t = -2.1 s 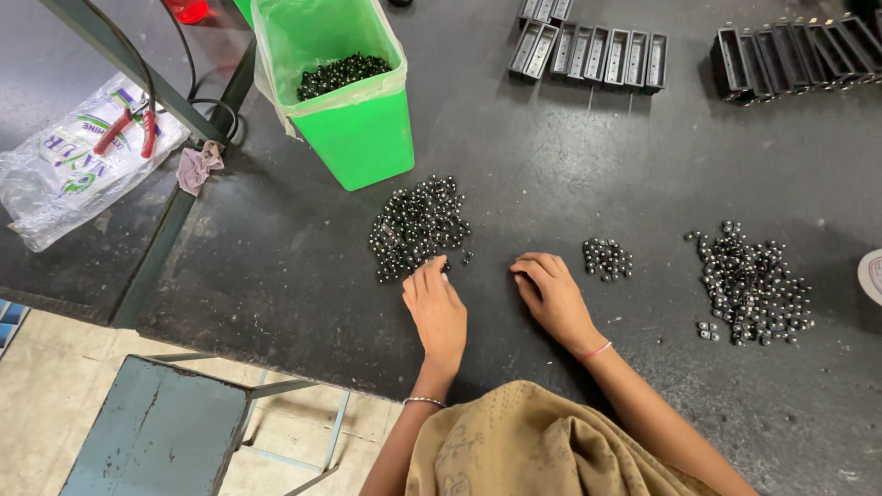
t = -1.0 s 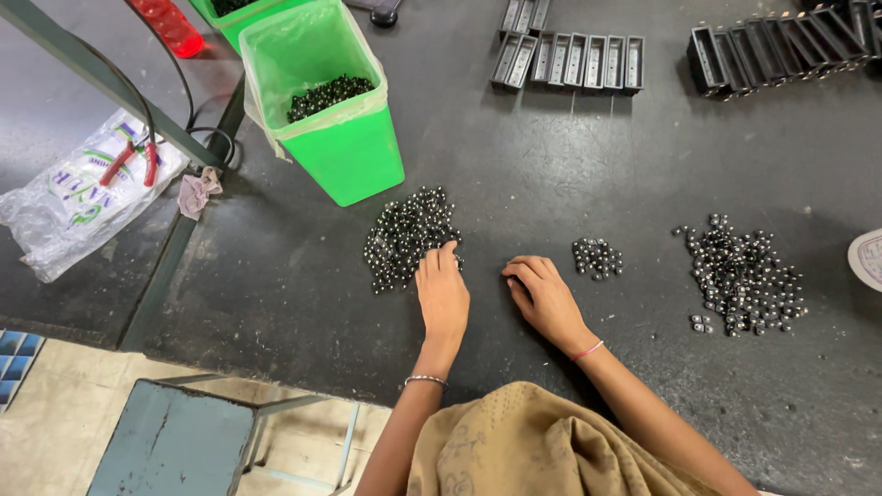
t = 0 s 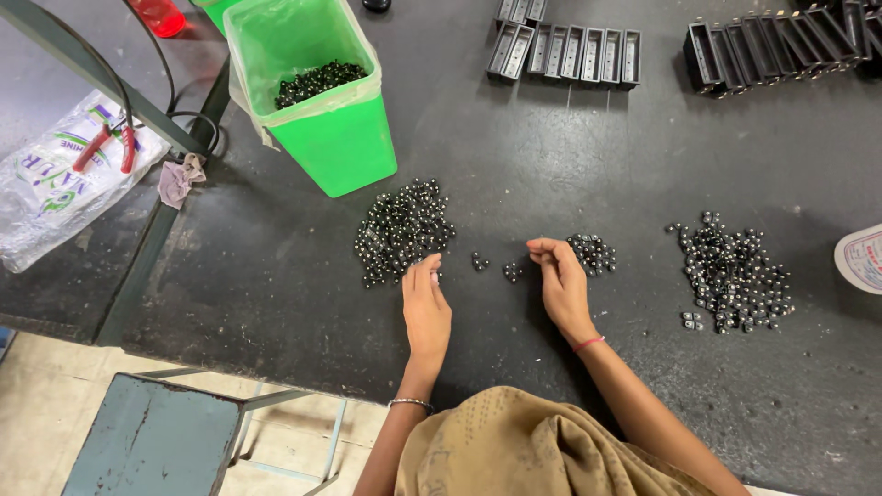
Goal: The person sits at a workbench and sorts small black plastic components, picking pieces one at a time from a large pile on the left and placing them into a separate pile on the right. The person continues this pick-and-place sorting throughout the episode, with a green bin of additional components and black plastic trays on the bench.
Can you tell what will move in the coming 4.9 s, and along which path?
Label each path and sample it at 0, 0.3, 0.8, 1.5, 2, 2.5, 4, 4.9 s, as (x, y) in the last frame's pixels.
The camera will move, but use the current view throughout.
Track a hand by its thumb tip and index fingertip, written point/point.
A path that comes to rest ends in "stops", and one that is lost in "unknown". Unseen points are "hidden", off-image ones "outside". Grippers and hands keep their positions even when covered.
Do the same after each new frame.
bunch of small black components: hidden hidden hidden (362, 219) (365, 241) (341, 246) (355, 265) (355, 265)
left hand: (434, 274)/(438, 253) (420, 276)/(426, 254) (406, 275)/(410, 258) (259, 265)/(256, 246) (249, 260)/(246, 241) (261, 270)/(263, 253) (263, 264)/(267, 250) (258, 263)/(262, 249)
right hand: (541, 243)/(527, 234) (512, 257)/(510, 242) (485, 266)/(483, 254) (364, 224)/(353, 209) (400, 231)/(396, 217) (329, 256)/(339, 225) (296, 261)/(293, 251) (286, 259)/(288, 250)

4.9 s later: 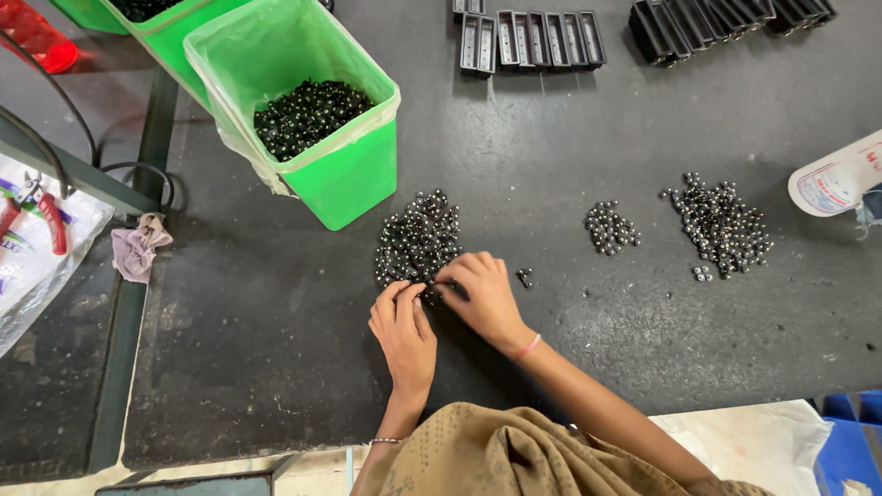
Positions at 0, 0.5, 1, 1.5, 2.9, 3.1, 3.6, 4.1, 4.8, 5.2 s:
bunch of small black components: (525, 277) (493, 273) hidden hidden hidden hidden hidden hidden hidden hidden
bunch of small black components: hidden hidden hidden hidden (490, 271) (494, 266) (473, 277) hidden hidden hidden
right hand: (444, 288)/(444, 279) (500, 273)/(501, 255) (545, 233)/(543, 221) (599, 210)/(604, 199) (489, 275)/(485, 262) (494, 274)/(486, 254) (467, 286)/(463, 266) (511, 261)/(508, 247) (476, 302)/(474, 285) (464, 310)/(464, 296)

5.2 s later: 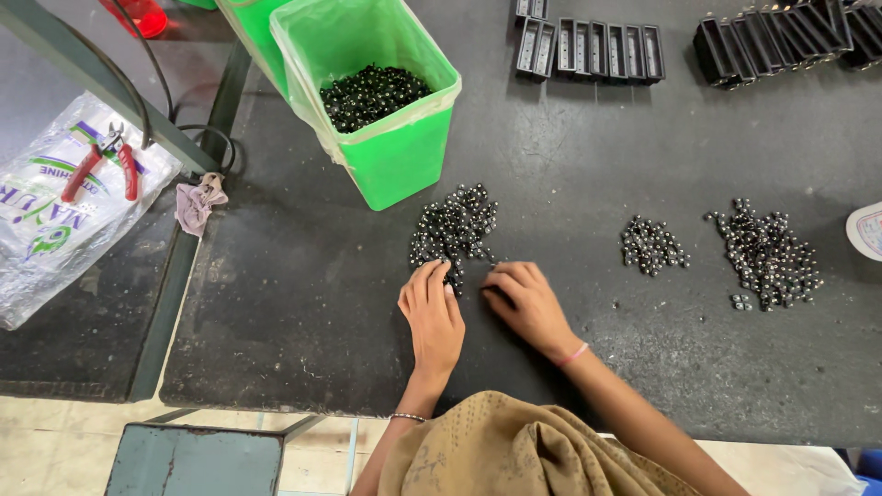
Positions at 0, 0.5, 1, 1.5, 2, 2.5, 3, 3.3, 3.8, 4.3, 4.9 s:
bunch of small black components: (492, 285) (524, 272) hidden hidden hidden hidden hidden hidden hidden hidden hidden
bunch of small black components: hidden hidden hidden hidden (507, 250) (510, 255) (529, 252) hidden hidden hidden hidden
right hand: (487, 295)/(488, 281) (531, 272)/(530, 256) (527, 262)/(528, 252) (531, 230)/(528, 214) (528, 226)/(515, 216) (527, 256)/(502, 230) (528, 251)/(521, 240) (509, 260)/(509, 245) (476, 263)/(482, 246) (576, 238)/(577, 222) (518, 248)/(521, 236)

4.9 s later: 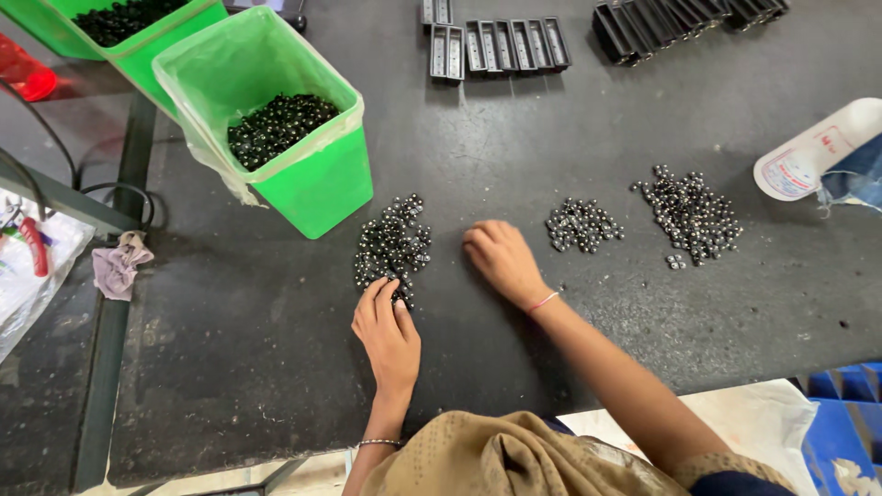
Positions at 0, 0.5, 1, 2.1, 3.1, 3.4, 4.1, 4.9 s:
bunch of small black components: hidden hidden hidden (421, 264) (421, 264) (421, 264) (454, 255) (446, 261)
right hand: (461, 243)/(461, 231) (545, 214)/(549, 204) (440, 252)/(410, 237) (473, 252)/(464, 232) (499, 226)/(500, 215) (492, 236)/(494, 217) (470, 260)/(463, 226) (429, 276)/(428, 230)

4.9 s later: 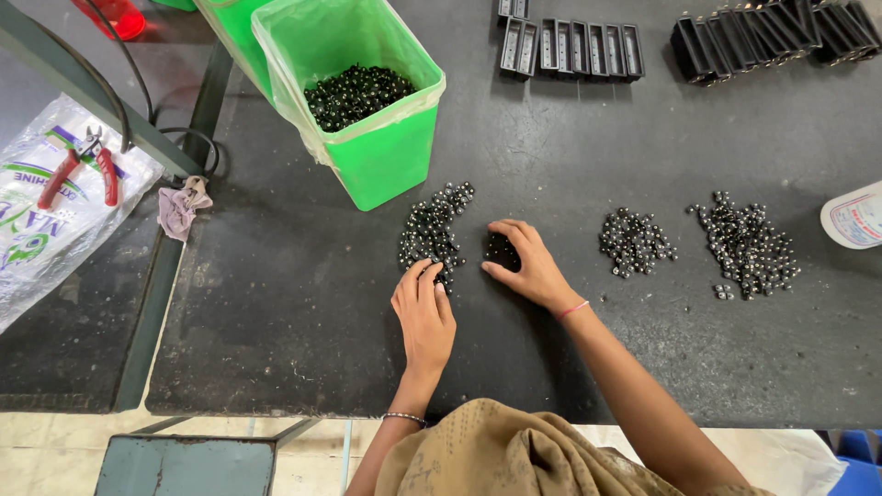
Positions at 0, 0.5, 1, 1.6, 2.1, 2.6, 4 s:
bunch of small black components: hidden hidden hidden (498, 272) (504, 270) (525, 260) (525, 251)
right hand: (479, 264)/(485, 218) (471, 257)/(477, 224) (584, 222)/(588, 213) (535, 248)/(532, 235) (494, 273)/(494, 246) (512, 254)/(519, 239) (539, 270)/(529, 257)

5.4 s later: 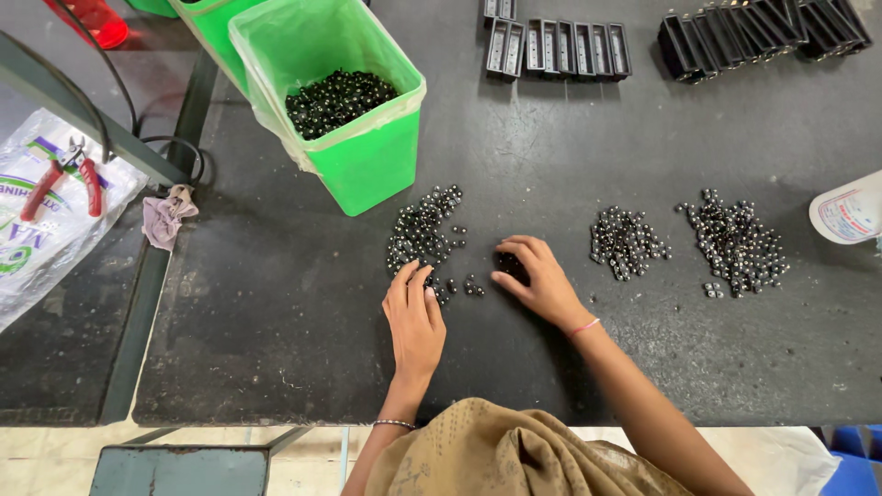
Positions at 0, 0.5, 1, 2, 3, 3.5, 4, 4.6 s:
bunch of small black components: (509, 263) (511, 264) (514, 256) hidden (554, 250) (554, 250) hidden hidden
left hand: (429, 290)/(428, 267) (432, 291)/(430, 267) (431, 290)/(428, 267) (432, 287)/(429, 265) (412, 292)/(409, 267) (415, 294)/(411, 270) (416, 291)/(411, 266) (409, 294)/(404, 269)
right hand: (494, 275)/(498, 246) (507, 248)/(502, 240) (524, 234)/(517, 226) (531, 233)/(533, 224) (444, 308)/(436, 284) (488, 260)/(489, 248) (538, 225)/(543, 213) (469, 220)/(440, 206)

